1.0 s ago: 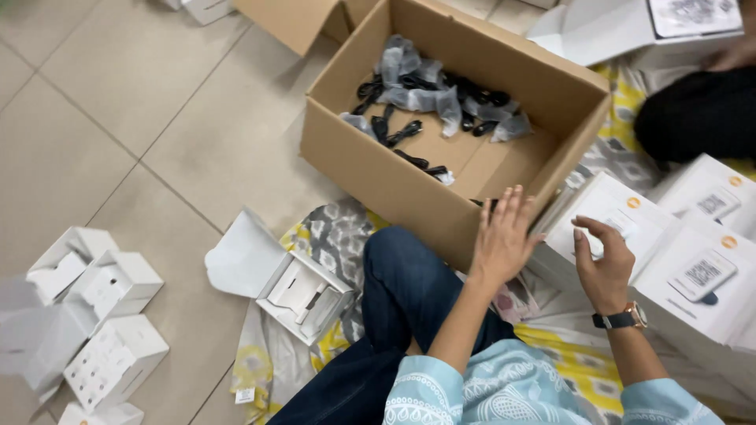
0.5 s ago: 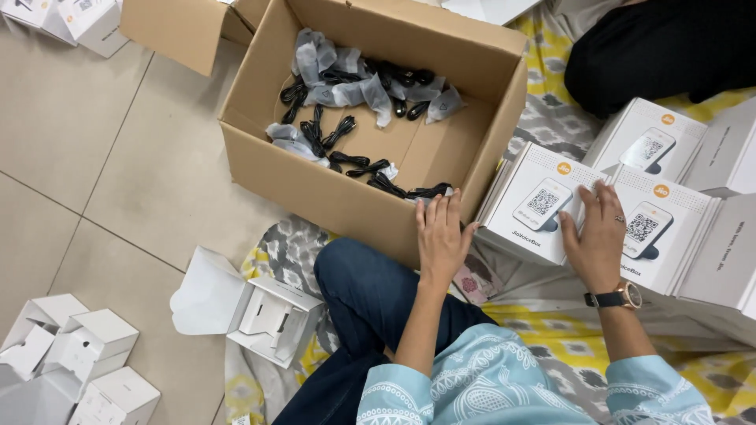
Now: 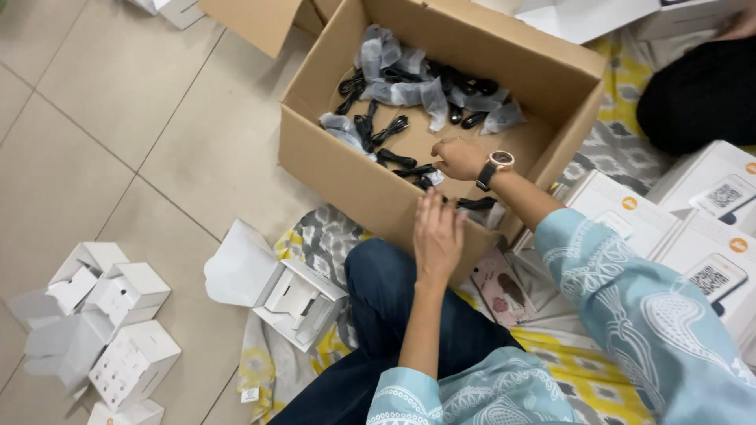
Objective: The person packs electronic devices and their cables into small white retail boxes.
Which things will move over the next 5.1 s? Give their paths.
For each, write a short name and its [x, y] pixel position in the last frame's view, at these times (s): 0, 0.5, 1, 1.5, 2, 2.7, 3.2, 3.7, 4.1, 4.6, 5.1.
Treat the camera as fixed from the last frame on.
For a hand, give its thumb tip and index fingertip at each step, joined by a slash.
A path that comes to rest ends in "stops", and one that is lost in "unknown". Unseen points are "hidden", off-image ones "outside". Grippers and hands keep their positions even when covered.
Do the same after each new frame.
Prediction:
coiled black cable: [424, 181] [432, 177] [443, 166] [455, 174] [467, 169] [332, 271] [312, 286] [340, 276] stops
power adapter in translucent plastic bag: [435, 104] [435, 104] [435, 104] [435, 104] [447, 96] [350, 232] [318, 319] [313, 343] [268, 350] [288, 333] [293, 345]
left hand: [467, 216]/[459, 205] [451, 209]/[452, 195] [446, 178]/[427, 147] [454, 173]/[439, 168] [457, 171]/[443, 163] [303, 287]/[318, 283] [287, 331]/[259, 330] [308, 323]/[324, 305] [285, 341]/[275, 338] [330, 338]/[321, 332] [324, 341]/[287, 324]
right hand: [438, 164]/[436, 155] [433, 160]/[439, 153] [445, 162]/[447, 166] [471, 101]/[475, 102] [450, 123]/[454, 117] [394, 203]/[404, 199] [354, 295]/[360, 290] [344, 318]/[347, 310] [338, 297]/[337, 280] [315, 311]/[311, 309] [327, 338]/[325, 322]

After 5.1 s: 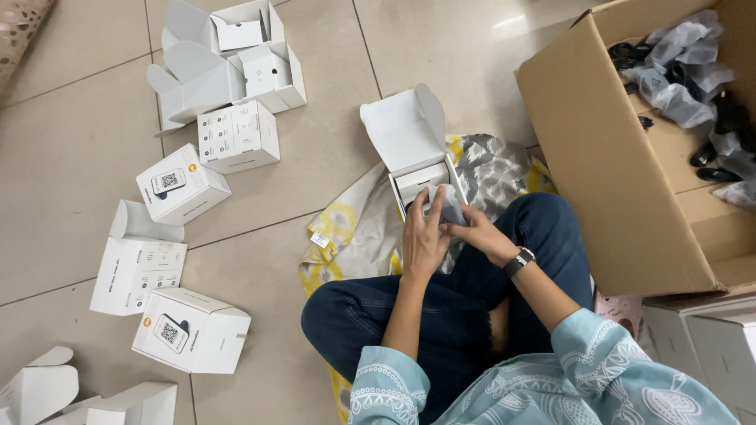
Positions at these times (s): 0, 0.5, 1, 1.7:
power adapter in translucent plastic bag: [445, 207] [393, 203] [430, 196] [427, 192]
left hand: [446, 227]/[442, 188] [401, 205]/[395, 201] [429, 209]/[424, 187] [427, 201]/[414, 181]
right hand: [443, 228]/[441, 216] [449, 217]/[460, 179] [451, 219]/[452, 194] [453, 222]/[452, 189]

